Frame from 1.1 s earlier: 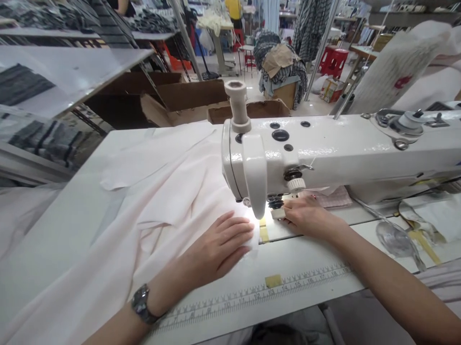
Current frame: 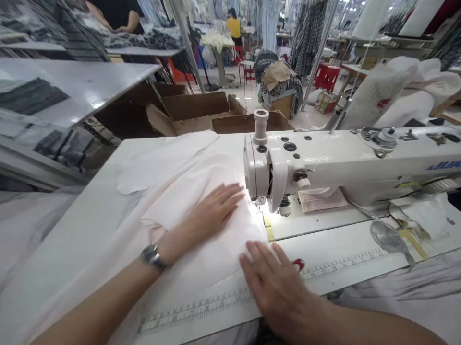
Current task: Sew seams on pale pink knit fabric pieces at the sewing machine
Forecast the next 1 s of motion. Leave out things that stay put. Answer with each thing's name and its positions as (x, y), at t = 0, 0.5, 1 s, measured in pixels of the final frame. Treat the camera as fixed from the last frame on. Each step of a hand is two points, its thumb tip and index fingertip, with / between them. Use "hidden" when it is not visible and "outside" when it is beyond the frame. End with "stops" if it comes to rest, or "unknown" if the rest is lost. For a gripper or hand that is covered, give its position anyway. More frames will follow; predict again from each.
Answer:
large pale pink knit garment: (166, 220) (128, 279) (165, 253)
red-handled thread snips: (297, 265) (303, 230) hidden
left hand: (235, 209)/(244, 200) (215, 251)/(216, 232) (249, 225)/(261, 219)
right hand: (258, 286)/(242, 260) (276, 255)/(263, 251) (294, 210)/(282, 210)

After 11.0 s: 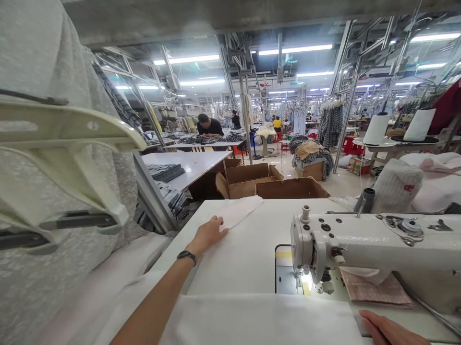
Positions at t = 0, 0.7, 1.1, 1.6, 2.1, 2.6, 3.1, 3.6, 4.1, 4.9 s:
small curved pale pink fabric piece: (236, 211) (186, 178) outside outside outside outside outside outside outside outside
left hand: (226, 229)/(223, 224) (210, 189)/(212, 186) (250, 333)/(256, 342) unknown

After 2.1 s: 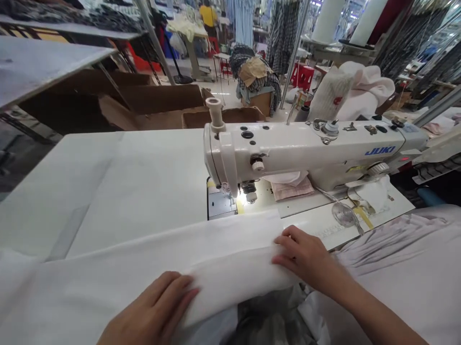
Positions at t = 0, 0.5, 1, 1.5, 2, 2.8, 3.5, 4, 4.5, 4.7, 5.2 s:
small curved pale pink fabric piece: (230, 278) (244, 278) (225, 298) (219, 305) (215, 308) (216, 310) (227, 281) (183, 320) (195, 295) (199, 259) (193, 248)
left hand: (192, 291)/(193, 282) (223, 283)/(226, 274) (176, 312)/(164, 321) (165, 315)/(167, 303) (139, 324)/(154, 305) (130, 331)/(137, 329) (186, 264)/(194, 263) (80, 336)/(88, 338) (135, 260)/(139, 267) (158, 234)/(165, 241) (156, 233)/(160, 242)
right hand: (278, 253)/(280, 247) (291, 271)/(287, 267) (295, 265)/(289, 259) (297, 264)/(291, 254) (295, 262)/(291, 249) (305, 275)/(313, 274) (281, 246)/(279, 242) (315, 269)/(304, 269) (262, 240)/(266, 246) (252, 219)/(256, 227) unknown

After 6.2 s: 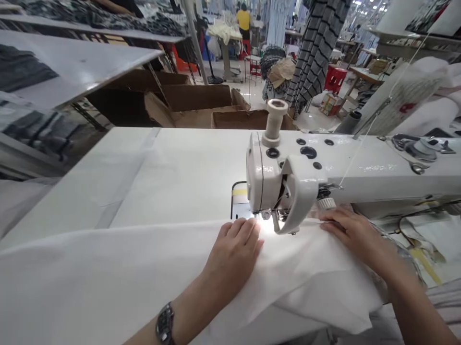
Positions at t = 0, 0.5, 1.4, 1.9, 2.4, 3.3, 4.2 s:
large pale pink knit garment: (151, 273) (164, 252) (138, 277) (144, 274) (170, 227) (164, 260) (171, 267)
small curved pale pink fabric piece: (285, 264) (284, 265) (280, 260) (269, 258) (235, 251) (232, 253) (232, 238)
red-handled thread snips: hidden hidden hidden hidden hidden (318, 287) (326, 299)
left hand: (257, 237)/(263, 228) (257, 229)/(260, 228) (257, 231)/(262, 223) (234, 239)/(239, 231) (252, 220)/(250, 221) (240, 285)/(225, 297) (257, 271)/(263, 253)
right hand: (325, 223)/(318, 221) (324, 219)/(319, 217) (323, 218)/(318, 215) (325, 220)/(319, 214) (264, 322)/(255, 315) (280, 330)/(265, 314) (287, 329)/(268, 309)

